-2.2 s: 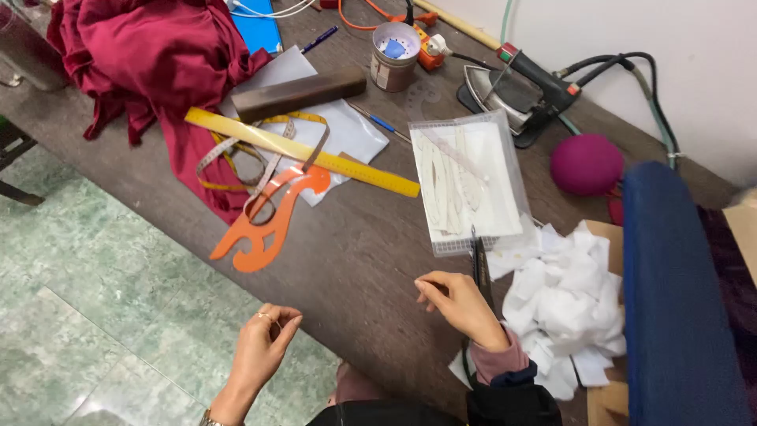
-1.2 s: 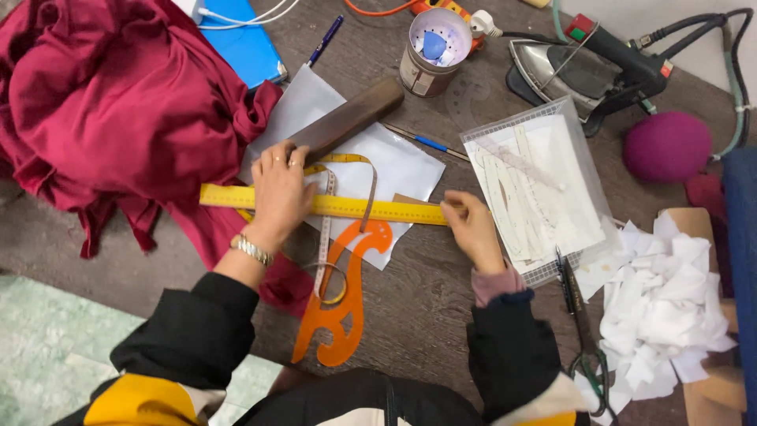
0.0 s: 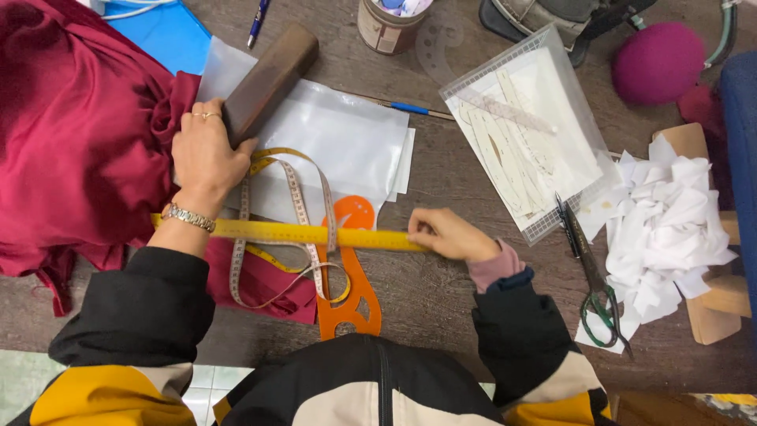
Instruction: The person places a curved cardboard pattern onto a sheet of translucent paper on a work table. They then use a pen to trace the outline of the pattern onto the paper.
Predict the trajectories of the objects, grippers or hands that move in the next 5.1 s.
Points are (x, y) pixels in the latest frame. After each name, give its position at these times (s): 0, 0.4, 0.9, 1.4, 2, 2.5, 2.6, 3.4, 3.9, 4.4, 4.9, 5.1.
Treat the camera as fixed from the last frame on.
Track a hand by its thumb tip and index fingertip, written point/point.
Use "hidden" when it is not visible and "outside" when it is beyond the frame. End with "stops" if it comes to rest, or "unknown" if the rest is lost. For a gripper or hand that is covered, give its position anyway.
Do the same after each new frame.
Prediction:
yellow straight ruler: (293, 233) (308, 237) (308, 237) (308, 237) (308, 237) (308, 237) (308, 237) (308, 237) (353, 248) (345, 251) (343, 252) (349, 242)
long dark wooden block: (258, 95) (265, 102) (231, 122) (183, 108) (202, 125) (215, 143) stops
large translucent sheet: (319, 148) (319, 148) (320, 144) (286, 134) (438, 125) (561, 155) (565, 158) (585, 173) stops
curved translucent paper strip: hidden hidden hidden hidden hidden (363, 120) (365, 121) (488, 148) (540, 226) (527, 234) (507, 231) (509, 227)
orange French curve: (349, 278) (349, 278) (349, 278) (349, 278) (349, 278) (349, 278) (349, 278) (349, 278) (349, 278) (349, 278) (349, 278) (352, 295)
left hand: (253, 146)/(220, 106) (260, 161)/(225, 120) (234, 181)/(192, 148) (204, 167)/(148, 142) (216, 172)/(170, 140) (325, 158)/(342, 126) (353, 147)/(371, 116) (441, 177)/(467, 154) (430, 262)/(423, 245) (404, 278)/(399, 257) (394, 277)/(396, 252) (396, 263)/(401, 235)
right hand: (410, 242)/(413, 239) (413, 174)/(417, 169) (398, 159)/(420, 148) (380, 189)/(380, 183) (511, 167)/(520, 160) (610, 231)/(612, 241) (615, 231)/(618, 248) (555, 241)/(538, 209) (549, 255)/(546, 250) (541, 269)/(538, 259) (518, 269)/(515, 259) (529, 274)/(526, 261)

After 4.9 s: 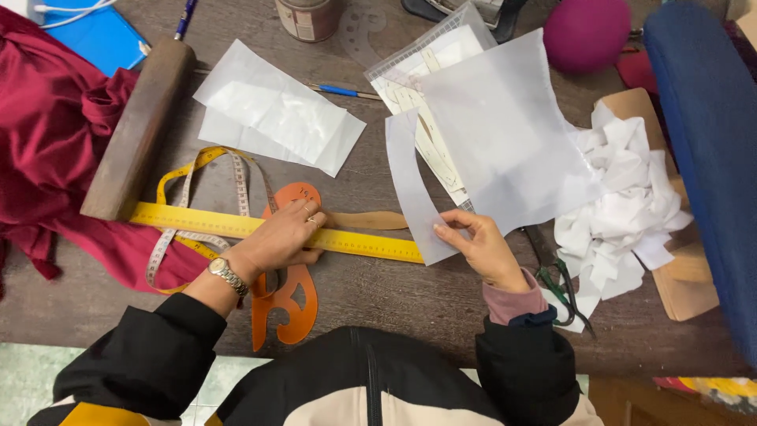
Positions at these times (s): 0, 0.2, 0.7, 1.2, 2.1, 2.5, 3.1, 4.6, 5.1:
yellow straight ruler: (266, 230) (267, 217) (253, 205) (259, 208) stops
curved translucent paper strip: (409, 189) (408, 183) (411, 182) (370, 204) (366, 190) (350, 173) (308, 137) (300, 124) (304, 124)
curved brown cardboard pattern: (361, 220) (361, 220) (361, 220) (361, 220) (361, 220) (361, 220) (361, 220) (419, 201) (456, 176)
yellow and white measuring tape: (207, 217) (207, 217) (207, 217) (207, 217) (207, 217) (207, 217) (182, 214) (194, 199) (194, 199)
left hand: (320, 254)/(318, 228) (317, 238)/(321, 209) (310, 216)/(310, 190) (320, 180)/(322, 172) (314, 179)/(306, 180) (291, 169)/(288, 168) (244, 204)/(236, 181) (260, 116)/(227, 91) (257, 105)/(245, 101)
right hand: (430, 230)/(428, 221) (437, 233)/(436, 221) (447, 216)/(441, 210) (406, 221)/(399, 216) (426, 208)/(421, 200) (410, 184)/(408, 191) (357, 152)/(356, 158) (441, 224)/(440, 192) (473, 215)/(464, 186)

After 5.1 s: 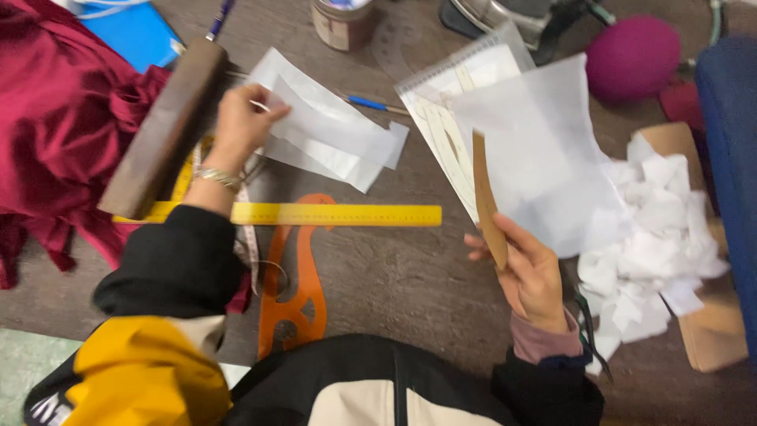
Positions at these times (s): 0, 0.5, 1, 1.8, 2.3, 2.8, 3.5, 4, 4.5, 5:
curved translucent paper strip: (331, 133) (391, 243) (401, 272) (423, 281) stops
curved brown cardboard pattern: (485, 201) (508, 285) (434, 291) (410, 271) (416, 277) (431, 273) (402, 255) (428, 274) stops
left hand: (286, 110)/(274, 105) (344, 221)/(338, 215) (383, 262)/(365, 237) (363, 246)/(356, 246) (367, 252)/(361, 250) (380, 245)/(373, 242) (423, 256)/(425, 244) (384, 258)/(378, 255) (380, 262)/(373, 259) (376, 259)/(371, 257)
right hand: (505, 249)/(497, 217) (516, 255)/(515, 260) (436, 283)/(432, 284) (454, 286)/(456, 290) (465, 292)/(472, 294) (487, 290)/(488, 294) (442, 289)/(432, 289) (483, 287)/(481, 292) (478, 294)/(480, 296) (474, 296)/(478, 297)

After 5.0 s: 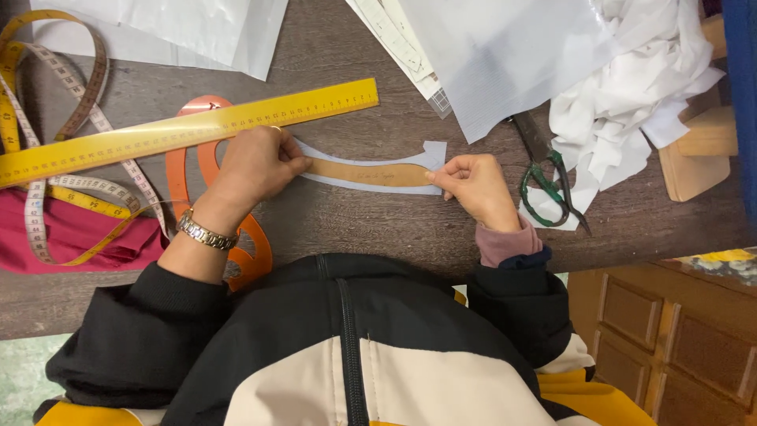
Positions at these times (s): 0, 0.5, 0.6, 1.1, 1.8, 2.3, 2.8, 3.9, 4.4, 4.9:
left hand: (303, 164)/(297, 164) (304, 166)/(298, 165) (304, 166)/(297, 165) (308, 167)/(298, 166) (308, 165)/(299, 165) (310, 166)/(299, 165) (307, 167)/(299, 166) (306, 165)/(298, 165) (306, 166)/(298, 165) (331, 195)/(328, 193)
right hand: (429, 180)/(434, 180) (433, 179)/(436, 180) (434, 179)/(438, 181) (433, 181)/(438, 180) (426, 209)/(418, 178) (426, 208)/(419, 177) (428, 205)/(418, 175) (431, 203)/(420, 175) (430, 203)/(419, 175) (423, 204)/(417, 177)

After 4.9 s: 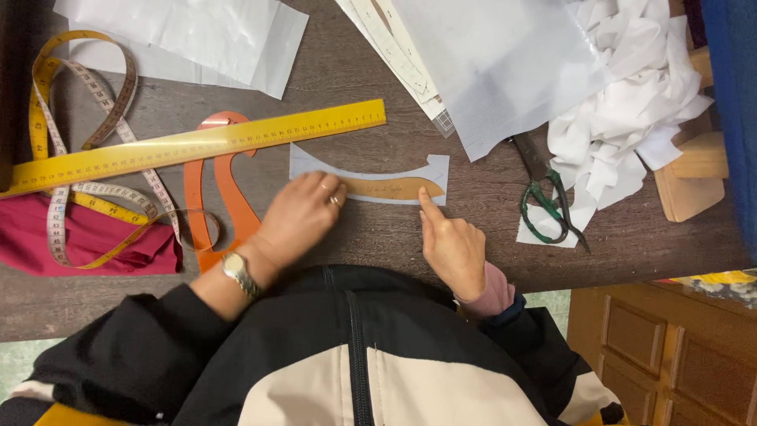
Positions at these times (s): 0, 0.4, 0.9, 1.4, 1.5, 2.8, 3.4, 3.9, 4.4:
curved brown cardboard pattern: (378, 188) (374, 190) (378, 189) (378, 186) (378, 187) (376, 188) (347, 190) (350, 187) (353, 184)
left hand: (337, 207)/(334, 206) (363, 220)/(383, 190) (372, 229)/(380, 200) (390, 233)/(403, 202) (388, 232)/(402, 200) (386, 229)/(385, 201) (376, 227)/(373, 208) unknown
right hand: (425, 218)/(420, 192) (419, 220)/(417, 194) (418, 216)/(419, 192) (415, 215)/(420, 188) (414, 216)/(419, 188) (411, 216)/(402, 193) (366, 212)/(380, 204) outside outside

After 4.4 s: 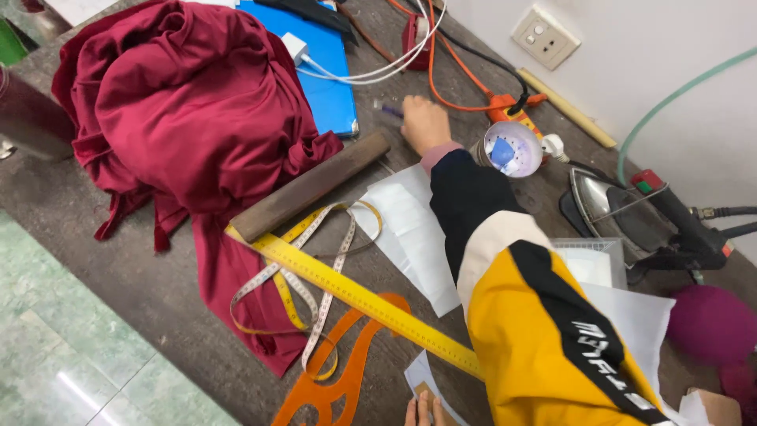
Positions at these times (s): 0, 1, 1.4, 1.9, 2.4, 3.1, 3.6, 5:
curved brown cardboard pattern: (432, 400) outside outside outside outside outside (440, 411) outside
dark blue pen: (396, 114) outside outside outside outside outside (468, 382) outside
left hand: (433, 414)/(443, 400) outside outside outside outside outside outside outside
right hand: (412, 115)/(410, 113) outside outside outside outside outside/(525, 425) (443, 380)/(441, 381) outside

